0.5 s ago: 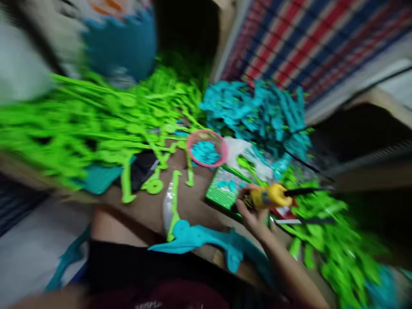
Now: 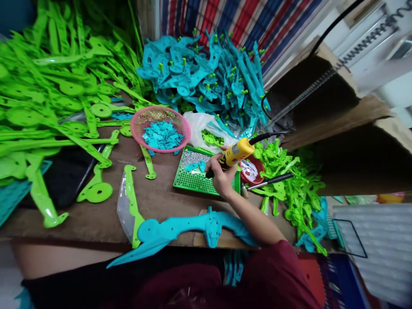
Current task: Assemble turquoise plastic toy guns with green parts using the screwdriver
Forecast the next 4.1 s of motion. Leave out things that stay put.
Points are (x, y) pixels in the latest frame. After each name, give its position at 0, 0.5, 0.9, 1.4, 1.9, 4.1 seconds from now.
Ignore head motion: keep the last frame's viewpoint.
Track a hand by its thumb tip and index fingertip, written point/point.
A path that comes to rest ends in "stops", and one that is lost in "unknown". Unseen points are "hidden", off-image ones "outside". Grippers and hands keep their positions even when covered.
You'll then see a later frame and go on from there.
turquoise toy bow with green blades: (211, 225) (207, 222) (195, 221) (161, 231) (173, 228) (206, 248)
yellow electric screwdriver: (233, 155) (230, 157) (243, 181) (235, 192) (226, 205) (234, 152)
right hand: (211, 158)/(220, 148) (206, 158)/(214, 152) (193, 184)/(205, 166) unknown

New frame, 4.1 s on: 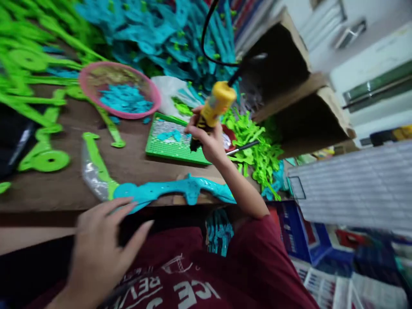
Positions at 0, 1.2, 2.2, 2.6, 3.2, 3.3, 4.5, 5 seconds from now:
turquoise toy bow with green blades: (189, 188) (213, 183) (209, 197) (202, 196) (187, 195) (186, 191) (202, 193) (203, 187)
yellow electric screwdriver: (211, 113) (175, 102) stops
small hammer with black handle: (238, 149) (266, 156) (260, 201) (280, 221) (151, 182) (150, 174) (134, 153) (134, 153)
right hand: (186, 127)/(190, 114) (254, 160)/(247, 158) (256, 208)/(256, 195) (274, 225)/(282, 209) (168, 188)/(140, 178) (162, 179)/(135, 168) (228, 144)/(229, 144) (226, 140)/(224, 140)

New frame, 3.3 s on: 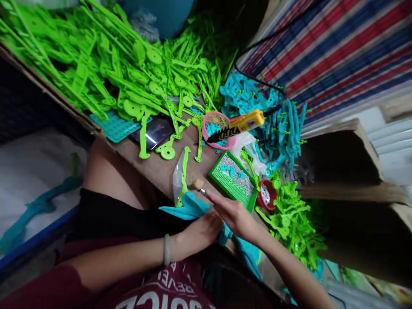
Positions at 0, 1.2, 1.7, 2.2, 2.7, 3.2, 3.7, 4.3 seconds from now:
turquoise toy bow with green blades: (222, 227) (233, 239) (237, 233) (237, 232) (229, 231) (231, 234) (227, 228) (227, 228)
small hammer with black handle: (210, 197) (202, 174) stops
left hand: (216, 230)/(223, 220) (227, 244)/(236, 230) (227, 239)/(236, 227) (225, 233)/(234, 226) (221, 233)/(226, 224) (217, 251)/(228, 234) (207, 244)/(218, 244) (208, 244)/(218, 243)
right hand: (216, 207)/(207, 189) (263, 202)/(263, 203) (261, 197)/(258, 196) (262, 196)/(259, 196) (261, 196)/(258, 195) (261, 198)/(258, 196) (262, 224)/(258, 224) (239, 247)/(235, 244)

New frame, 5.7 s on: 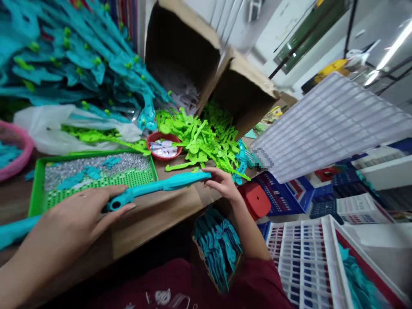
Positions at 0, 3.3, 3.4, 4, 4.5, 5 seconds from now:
turquoise toy bow with green blades: (116, 199) outside hidden outside (53, 288) (72, 284)

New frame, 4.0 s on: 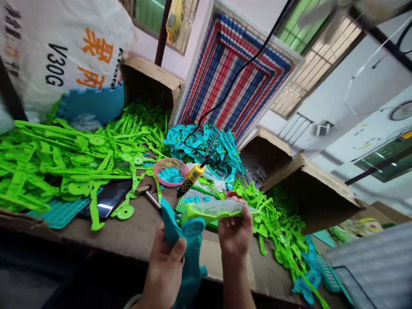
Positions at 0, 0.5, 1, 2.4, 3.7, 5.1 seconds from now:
turquoise toy bow with green blades: (191, 262) (201, 258) (205, 263) (219, 277) (149, 209) (194, 224)
left hand: (183, 234)/(177, 224) (202, 251)/(192, 235) (207, 263)/(195, 240) (223, 276)/(211, 252) (120, 176)/(132, 182) (255, 270)/(234, 235)

